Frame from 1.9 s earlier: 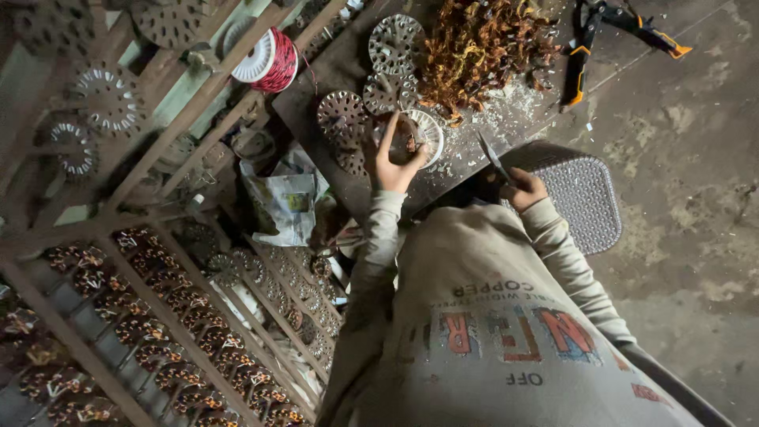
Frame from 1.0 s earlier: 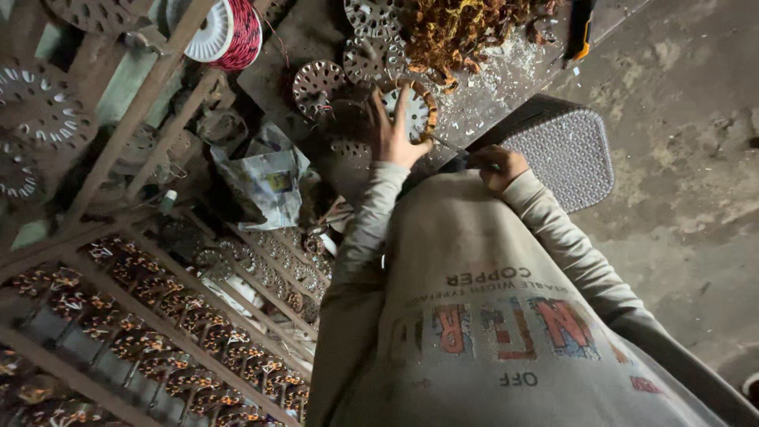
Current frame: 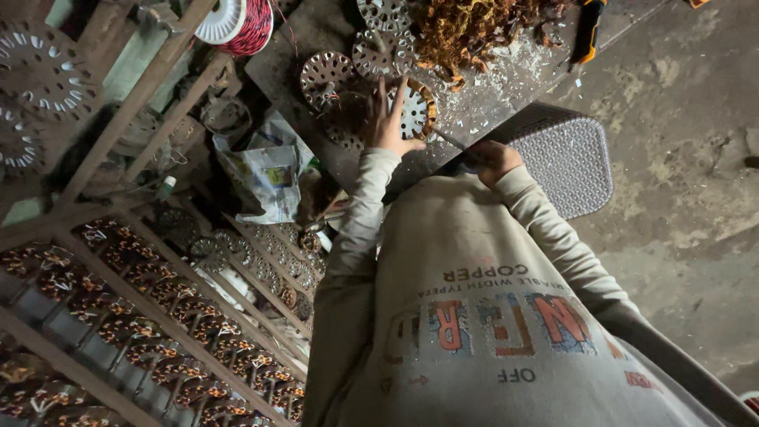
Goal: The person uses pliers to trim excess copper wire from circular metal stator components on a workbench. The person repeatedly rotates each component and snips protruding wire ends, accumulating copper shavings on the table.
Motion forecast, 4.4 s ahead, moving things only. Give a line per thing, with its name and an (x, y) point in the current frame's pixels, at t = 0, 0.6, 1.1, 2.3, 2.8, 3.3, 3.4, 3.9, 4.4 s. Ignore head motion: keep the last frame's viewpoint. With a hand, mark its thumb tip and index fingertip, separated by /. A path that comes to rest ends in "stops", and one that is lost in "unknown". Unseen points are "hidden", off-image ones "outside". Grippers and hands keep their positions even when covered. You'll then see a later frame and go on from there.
scissors with teal handles: (464, 148) (465, 139) (466, 139) (459, 155) (451, 156) (449, 156) (449, 149) stops
right hand: (474, 159)/(472, 153) (478, 149)/(479, 147) (480, 147)/(480, 146) (474, 165)/(463, 165) (464, 173)/(452, 168) (464, 166)/(451, 161) (459, 166)/(450, 157) (462, 158)/(463, 141) (456, 161)/(454, 145)

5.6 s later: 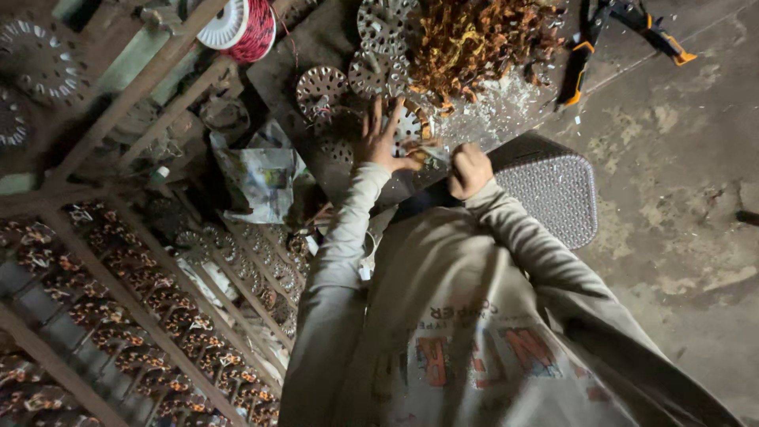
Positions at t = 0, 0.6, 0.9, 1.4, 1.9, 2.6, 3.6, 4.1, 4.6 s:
scissors with teal handles: (445, 159) (461, 163) (462, 168) (453, 166) (452, 168) (445, 170) (435, 173) (440, 175) (453, 153)
left hand: (412, 169)/(396, 100) (418, 164)/(402, 114) (422, 171)/(401, 110) (420, 165)/(404, 107) (417, 169)/(401, 111) (412, 167)/(400, 107) stops
right hand: (455, 169)/(457, 160) (476, 176)/(469, 168) (472, 181)/(468, 172) (466, 183)/(460, 174) (463, 178)/(461, 174) (455, 185)/(446, 185) (449, 191)/(431, 190) (456, 180)/(441, 189) (468, 173)/(463, 160)

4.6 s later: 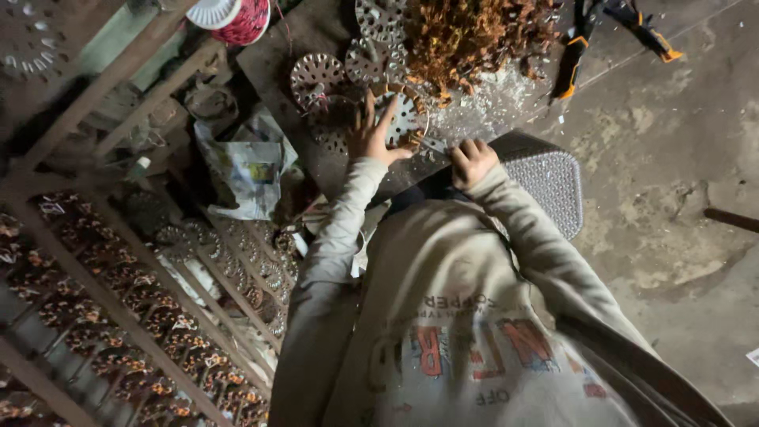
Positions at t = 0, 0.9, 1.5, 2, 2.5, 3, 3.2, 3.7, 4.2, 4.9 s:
scissors with teal handles: (445, 148) (436, 153) (461, 73) (436, 153) (438, 154) (441, 148) (444, 150) (441, 138) (437, 138) (431, 158)
right hand: (459, 170)/(454, 156) (451, 180)/(442, 169) (459, 106)/(448, 105) (452, 172)/(450, 163) (454, 170)/(451, 161) (458, 162)/(457, 158) (458, 166)/(456, 160) (459, 155)/(456, 149) (452, 149)/(444, 142) (452, 180)/(440, 186)

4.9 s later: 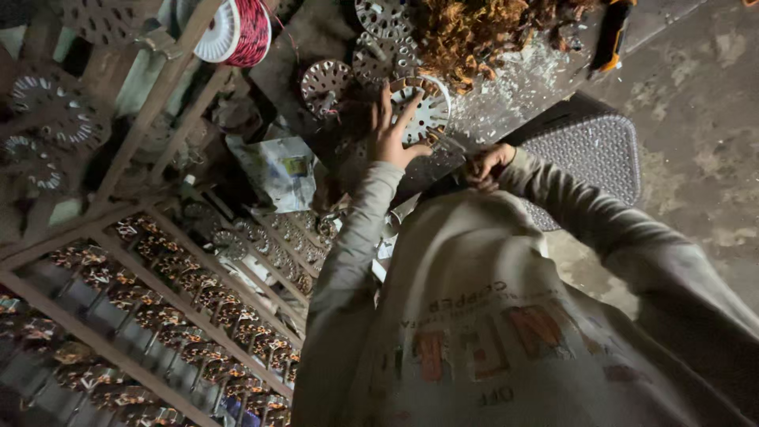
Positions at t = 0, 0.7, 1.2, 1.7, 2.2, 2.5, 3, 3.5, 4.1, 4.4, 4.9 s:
scissors with teal handles: (461, 151) (467, 142) (460, 160) (451, 159) (463, 159) (464, 159) (457, 139) (474, 80) (469, 141) (471, 137) (474, 126)
left hand: (430, 155)/(416, 94) (432, 150)/(416, 92) (436, 147)/(415, 91) (435, 145)/(415, 88) (435, 143)/(414, 85) (436, 143)/(413, 87) (436, 147)/(413, 89) (444, 139)/(413, 91) (436, 145)/(418, 85) (436, 142)/(419, 84) (433, 137)/(416, 82)
right hand: (487, 171)/(475, 178) (483, 157)/(481, 148) (471, 181)/(470, 183) (466, 175)/(449, 164) (480, 186)/(459, 178) (487, 184)/(465, 178) (468, 162)/(467, 145) (479, 114)/(473, 113) (490, 158)/(489, 151) (488, 152)/(487, 146) (482, 130)/(479, 129)

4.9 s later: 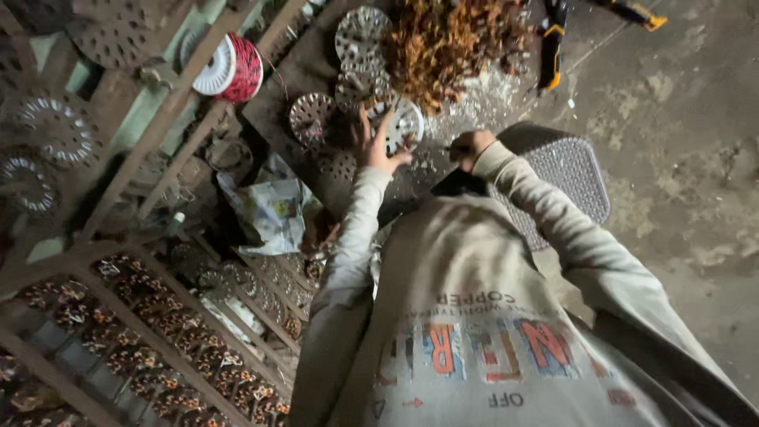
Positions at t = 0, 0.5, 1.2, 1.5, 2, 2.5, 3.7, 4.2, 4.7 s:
scissors with teal handles: (445, 148) (439, 145) (436, 164) (435, 175) (437, 169) (440, 155) (443, 167) (445, 159) (442, 151)
right hand: (452, 151)/(450, 151) (458, 154)/(453, 150) (443, 181)/(437, 183) (448, 192)/(434, 192) (449, 181)/(434, 177) (456, 173)/(451, 155) (457, 180)/(457, 175) (461, 170)/(458, 163) (458, 167)/(457, 162)

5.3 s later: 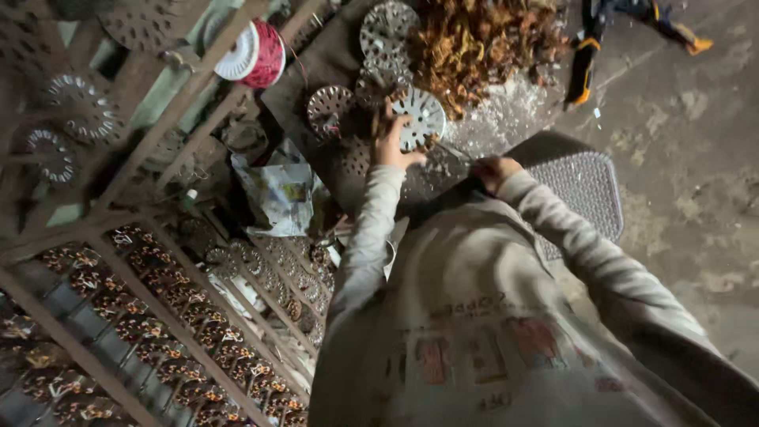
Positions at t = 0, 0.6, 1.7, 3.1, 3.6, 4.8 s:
scissors with teal handles: (464, 159) (459, 142) (454, 163) (447, 158) (476, 160) (466, 151)
left hand: (421, 158)/(408, 119) (422, 152)/(408, 113) (419, 155)/(406, 114) (421, 156)/(407, 118) (429, 153)/(413, 116) (427, 136)/(421, 135)
right hand: (479, 171)/(473, 163) (479, 163)/(471, 158) (473, 179)/(476, 182) (452, 187)/(446, 175) (476, 174)/(471, 166) (477, 164)/(473, 163)

